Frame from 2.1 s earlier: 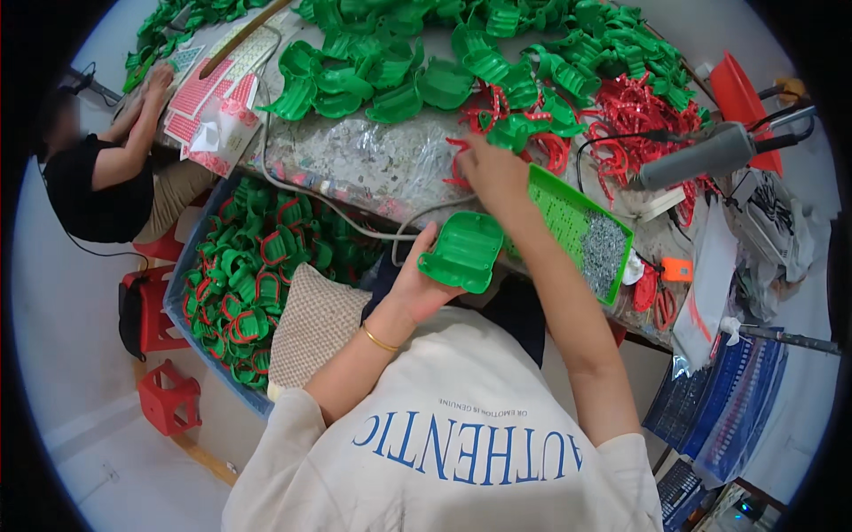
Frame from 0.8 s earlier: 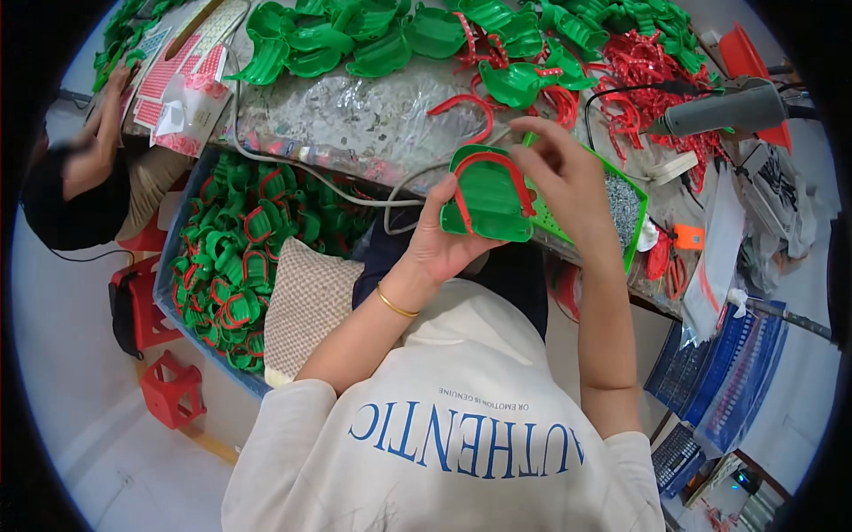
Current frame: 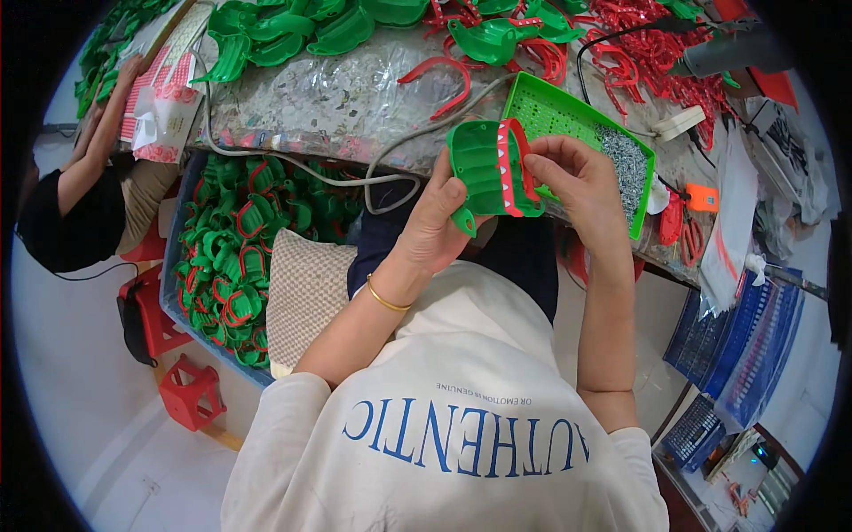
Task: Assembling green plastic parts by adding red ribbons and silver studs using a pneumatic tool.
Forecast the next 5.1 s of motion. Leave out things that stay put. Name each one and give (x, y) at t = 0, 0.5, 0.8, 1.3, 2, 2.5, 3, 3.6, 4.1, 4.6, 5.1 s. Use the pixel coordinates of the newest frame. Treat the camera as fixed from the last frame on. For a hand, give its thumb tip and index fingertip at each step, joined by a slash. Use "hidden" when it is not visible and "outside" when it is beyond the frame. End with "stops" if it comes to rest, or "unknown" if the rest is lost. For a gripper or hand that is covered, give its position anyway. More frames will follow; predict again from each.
green plastic jaw shell: (487, 170) (492, 176) (494, 182) (491, 183) (493, 188) (487, 205) (528, 244) stops
red U-shaped teeth strip: (511, 125) (507, 131) (497, 136) (495, 140) (499, 145) (488, 155) (544, 196) stops
gray power screwdriver: (735, 55) (735, 55) (735, 55) (735, 55) (735, 55) (735, 55) (735, 55) (747, 116) (656, 124) (646, 126) (647, 126)
left hand: (459, 179)/(476, 133) (474, 194)/(475, 132) (490, 205)/(477, 132) (493, 207)/(477, 136) (490, 207)/(480, 140) (442, 180)/(515, 179) (503, 211)/(556, 226) stops
right hand: (529, 159)/(524, 153) (526, 164)/(524, 157) (524, 166)/(525, 160) (522, 170)/(523, 164) (523, 175)/(525, 166) (525, 193)/(527, 154) (735, 93)/(743, 91) (726, 108)/(708, 79) (603, 99)/(610, 94) (593, 103)/(600, 98) (595, 103)/(600, 98)

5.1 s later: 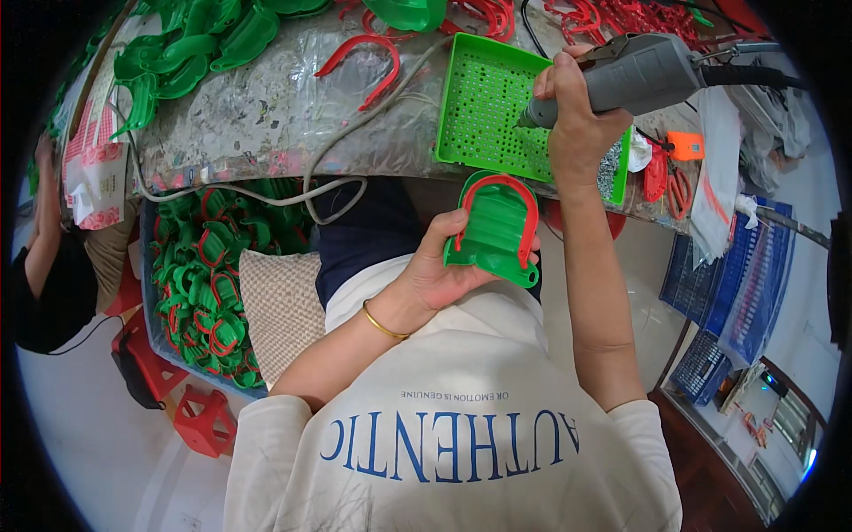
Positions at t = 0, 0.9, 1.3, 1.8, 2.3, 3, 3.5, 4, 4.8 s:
gray power screwdriver: (623, 80) (671, 154) (665, 160) (666, 181) (635, 114) (639, 127) (624, 119) (621, 112) (662, 166)
left hand: (463, 207)/(524, 210) (454, 204)/(517, 201) (456, 208)/(519, 204) (459, 209)/(522, 209) (456, 201)/(517, 206) (457, 200)/(518, 205) (446, 200)/(510, 202) stops
right hand: (555, 59)/(561, 51) (597, 108)/(602, 80) (587, 115)/(593, 91) (597, 135)/(608, 116) (559, 91)/(566, 77) (581, 94)/(588, 79) (561, 91)/(566, 77) (554, 88)/(558, 78) (617, 120)/(618, 97)

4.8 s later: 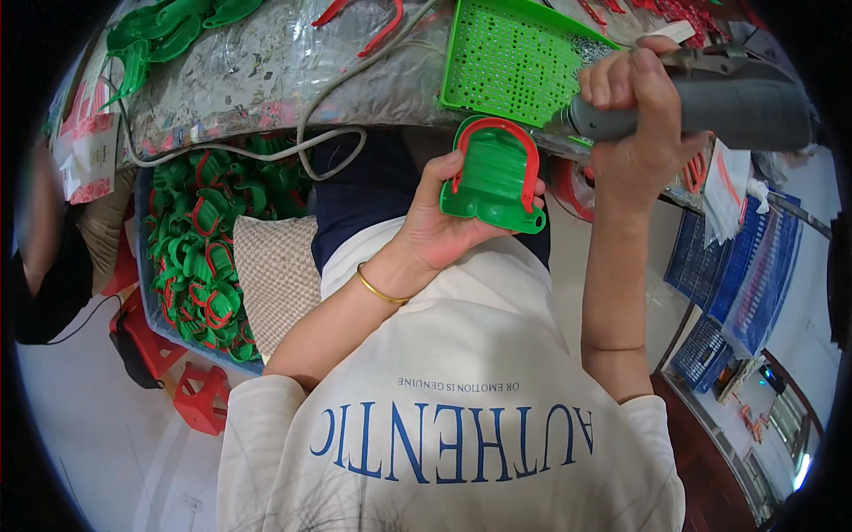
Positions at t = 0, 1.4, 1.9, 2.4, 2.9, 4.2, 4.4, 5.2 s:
green plastic jaw shell: (494, 174) (492, 173) (490, 177) (495, 180) (499, 190) (493, 183) (493, 181) (494, 206)
red U-shaped teeth strip: (498, 122) (495, 119) (493, 121) (496, 123) (505, 138) (499, 126) (497, 125) (488, 134)
gray power screwdriver: (695, 109) (662, 219) (639, 218) (619, 227) hidden (676, 76) (702, 101) (581, 224)
left hand: (456, 146)/(523, 153) (452, 147)/(515, 146) (448, 149)/(512, 148) (453, 149)/(515, 149) (462, 164)/(523, 171) (451, 144)/(524, 158) (452, 140)/(524, 155) (458, 154)/(515, 154)
right hand: (643, 61)/(643, 40) (642, 152)/(640, 112) (642, 152)/(634, 112) (634, 163)/(630, 124) (699, 202)/(702, 149) (606, 34)/(619, 24) (646, 43)/(648, 27) (546, 126)/(542, 99)

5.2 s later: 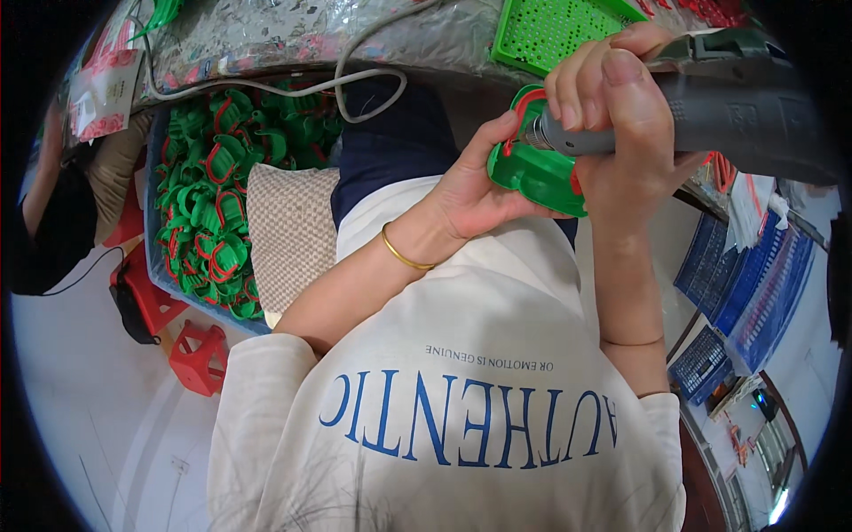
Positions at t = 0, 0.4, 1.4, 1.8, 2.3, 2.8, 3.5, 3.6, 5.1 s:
gray power screwdriver: (699, 117) (666, 113) hidden hidden hidden hidden hidden hidden hidden
green plastic jaw shell: outside outside outside outside outside outside outside outside (441, 49)
left hand: (505, 106)/(558, 119) (517, 108)/(557, 113) (186, 211)/(183, 214) (229, 13)/(224, 0) (404, 50)/(417, 37) (302, 2)/outside (294, 18)/outside (295, 20)/outside (379, 38)/(444, 19)
right hand: (623, 65)/(618, 42) (657, 102)/(642, 53) unknown

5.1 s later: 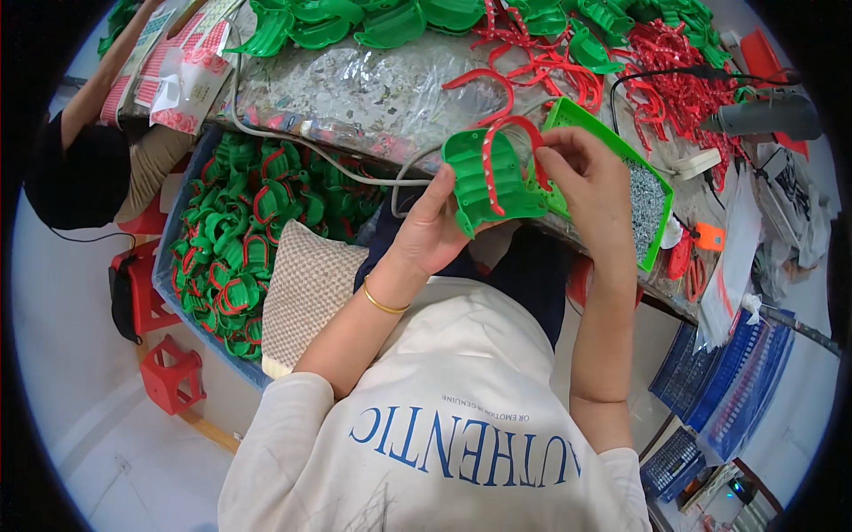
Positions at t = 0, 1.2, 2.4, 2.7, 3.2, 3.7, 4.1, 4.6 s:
gray power screwdriver: (764, 117) (764, 117) (759, 167) (701, 178) (680, 176) (683, 177) (703, 203) (689, 204)
green plastic jaw shell: (487, 180) (511, 195) (533, 262) (531, 263) (530, 262) stops
red U-shaped teeth strip: (511, 121) (514, 151) (555, 219) (553, 220) (552, 219) stops
left hand: (448, 163)/(493, 152) (517, 224)/(496, 143) (516, 231)/(563, 249) (519, 232)/(562, 253) (518, 232)/(560, 250) (519, 230)/(562, 247) stops
right hand: (541, 155)/(540, 147) (536, 182)/(537, 177) (727, 138)/(721, 112) (657, 145)/(665, 140) (637, 147)/(645, 144) (641, 148)/(651, 144) (665, 170)/(668, 153) (646, 170)/(652, 150)

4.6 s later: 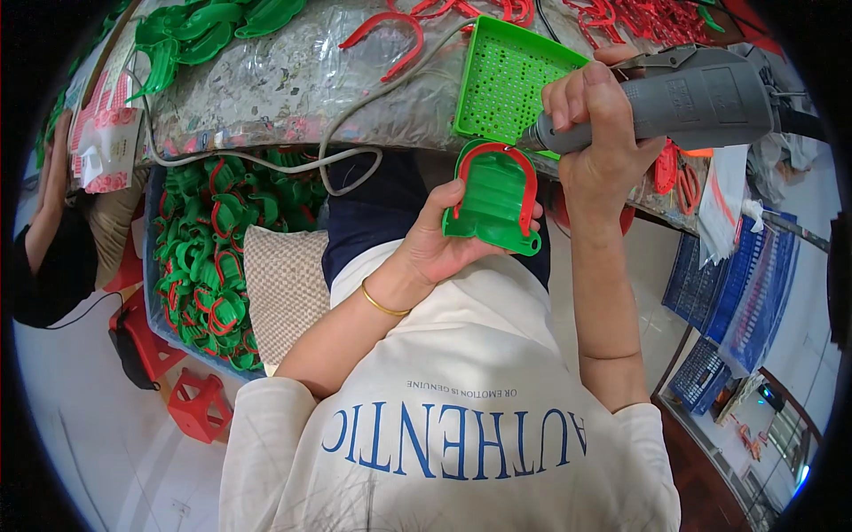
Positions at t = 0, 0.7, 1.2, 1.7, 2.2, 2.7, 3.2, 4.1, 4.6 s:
gray power screwdriver: (663, 106) (660, 115) (668, 131) (665, 97) (630, 81) (661, 103) (685, 189) (665, 234) (646, 94)
left hand: (457, 171)/(522, 178) (456, 171)/(524, 180) (462, 179)/(526, 182) (468, 180)/(530, 195) (455, 171)/(523, 184) (456, 172)/(524, 185) (448, 167)/(510, 170) (445, 176)/(506, 173) (451, 168)/(515, 175)
right hand: (594, 72)/(598, 46) (595, 75)/(600, 52) (601, 84)/(609, 63) (597, 62)/(605, 38) (559, 58)/(568, 45) (604, 67)/(611, 51) (630, 157)/(622, 120) (600, 192)/(610, 158) (577, 65)/(587, 49)

